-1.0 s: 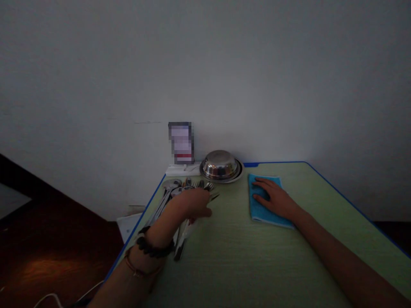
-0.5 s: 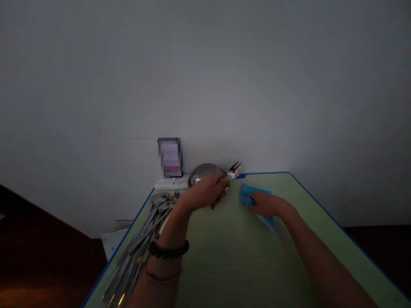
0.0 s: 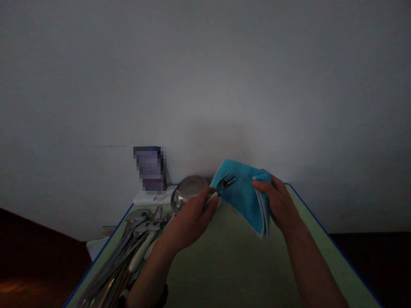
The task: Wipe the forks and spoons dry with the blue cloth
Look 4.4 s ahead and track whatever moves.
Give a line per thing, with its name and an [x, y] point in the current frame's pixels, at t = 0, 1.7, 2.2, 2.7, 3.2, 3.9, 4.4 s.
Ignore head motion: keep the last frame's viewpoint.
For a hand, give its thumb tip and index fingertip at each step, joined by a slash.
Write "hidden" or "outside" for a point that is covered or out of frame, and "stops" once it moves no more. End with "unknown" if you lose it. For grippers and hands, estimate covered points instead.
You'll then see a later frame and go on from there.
white-handled fork: [215, 192] [204, 251] [219, 243] [220, 251] [220, 249] [215, 252] [214, 244]
blue cloth: [244, 193] [240, 229] [238, 233] [235, 237] [233, 241] [226, 249] [233, 237]
left hand: [219, 200]/[220, 201] [210, 257]/[208, 273] [223, 250]/[221, 263] [225, 257]/[227, 267] [219, 255]/[217, 251] [221, 255]/[219, 251] [214, 251]/[213, 247]
right hand: [253, 181]/[256, 186] [252, 226]/[246, 218] unknown

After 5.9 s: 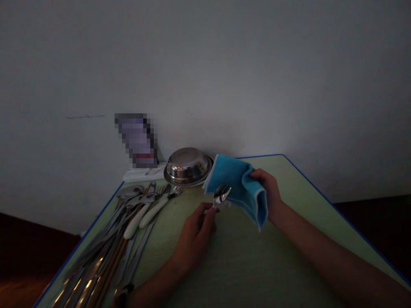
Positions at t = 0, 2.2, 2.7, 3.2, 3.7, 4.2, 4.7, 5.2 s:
white-handled fork: [215, 207] [203, 200] [202, 200] [211, 204] [213, 204] [214, 205] [210, 199] [215, 204]
blue cloth: [238, 187] [229, 207] [231, 204] [237, 206] [228, 207] [225, 207] [229, 195] [234, 209]
left hand: [215, 208]/[219, 213] [215, 204]/[214, 200] [213, 203]/[207, 197] [219, 209]/[222, 208] [219, 209]/[224, 211] [218, 209]/[222, 210] [215, 206]/[218, 207] [222, 210]/[225, 215]
right hand: [248, 175]/[242, 174] [232, 188]/[226, 186] [236, 180]/[229, 177] [236, 186]/[227, 181] [233, 194]/[221, 192] [228, 200]/[223, 198] [235, 182]/[221, 188] [234, 184]/[223, 187]

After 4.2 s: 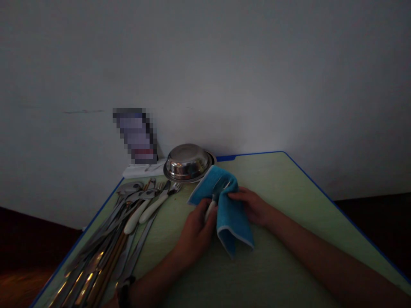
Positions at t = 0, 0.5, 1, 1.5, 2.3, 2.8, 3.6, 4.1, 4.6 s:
white-handled fork: [214, 201] [209, 195] [215, 200] [214, 202] [219, 205] [217, 199] [202, 213] [215, 199] [220, 198]
blue cloth: [225, 204] [229, 192] [234, 206] [232, 208] [241, 218] [231, 210] [214, 196] [227, 200] [219, 219]
left hand: [218, 205]/[222, 207] [215, 202]/[217, 203] [221, 207]/[224, 212] [221, 206]/[223, 207] [225, 210]/[230, 211] [218, 205]/[221, 197] [211, 207]/[211, 201] [213, 208]/[213, 201] [221, 218]/[219, 203]
right hand: [228, 196]/[223, 194] [235, 179]/[220, 185] [234, 181]/[223, 184] [237, 204]/[221, 195] [242, 196]/[229, 194] unknown

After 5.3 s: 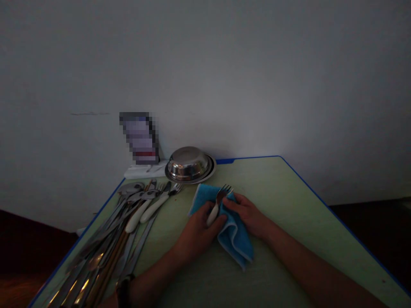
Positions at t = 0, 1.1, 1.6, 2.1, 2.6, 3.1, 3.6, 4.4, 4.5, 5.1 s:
white-handled fork: [217, 205] [216, 204] [219, 206] [219, 206] [218, 207] [221, 212] [220, 211] [219, 197] [222, 200] [221, 204]
blue cloth: [226, 221] [225, 204] [231, 213] [231, 215] [228, 213] [231, 211] [234, 210] [230, 202] [230, 205] [225, 199]
left hand: [226, 216]/[223, 213] [219, 205]/[221, 220] [222, 208]/[222, 224] [222, 209]/[222, 227] [221, 208]/[220, 213] [222, 213]/[222, 213] [222, 212]/[221, 208] [218, 205]/[219, 214] [221, 210]/[222, 216] [220, 211]/[224, 218]
right hand: [223, 201]/[217, 202] [240, 183]/[226, 196] [230, 201]/[223, 190] [226, 197]/[223, 197] [227, 192]/[223, 194] unknown

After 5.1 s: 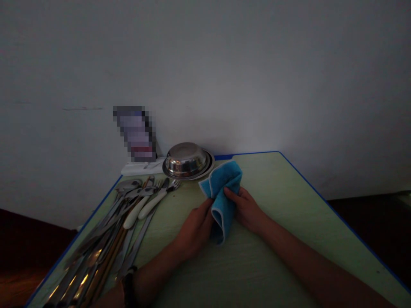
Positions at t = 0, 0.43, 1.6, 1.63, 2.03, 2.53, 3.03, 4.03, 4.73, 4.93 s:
white-handled fork: [219, 199] [218, 202] [220, 204] [220, 204] [219, 203] [223, 205] [231, 202] [225, 215] [218, 196] [222, 200]
blue cloth: [223, 195] [225, 197] [227, 193] [227, 193] [228, 195] [231, 194] [237, 190] [228, 190] [229, 196] [229, 194]
left hand: [218, 206]/[222, 213] [224, 211]/[221, 212] [224, 210]/[222, 221] [224, 210]/[222, 222] [223, 210]/[220, 224] [226, 214]/[224, 224] [226, 227]/[226, 214] [229, 232]/[224, 240] [213, 205]/[210, 223] [222, 217]/[217, 230]
right hand: [224, 189]/[223, 194] [224, 194]/[223, 192] [229, 185]/[228, 194] [229, 185]/[228, 194] [225, 190]/[224, 187] [230, 182]/[231, 192] [239, 176]/[234, 181] [234, 179]/[232, 191] [227, 192]/[225, 185] [229, 186]/[227, 185]

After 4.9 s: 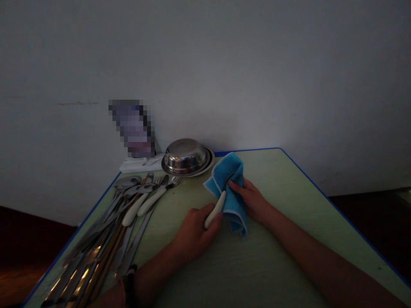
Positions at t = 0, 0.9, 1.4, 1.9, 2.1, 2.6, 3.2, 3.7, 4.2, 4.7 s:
left hand: [222, 214]/[217, 227] [218, 218]/[220, 204] [219, 208]/[215, 198] [214, 212]/[217, 222] [215, 216]/[217, 226] [219, 209]/[216, 214] [214, 207]/[215, 198] [214, 206]/[214, 198] [220, 213]/[221, 209] [223, 214]/[223, 196]

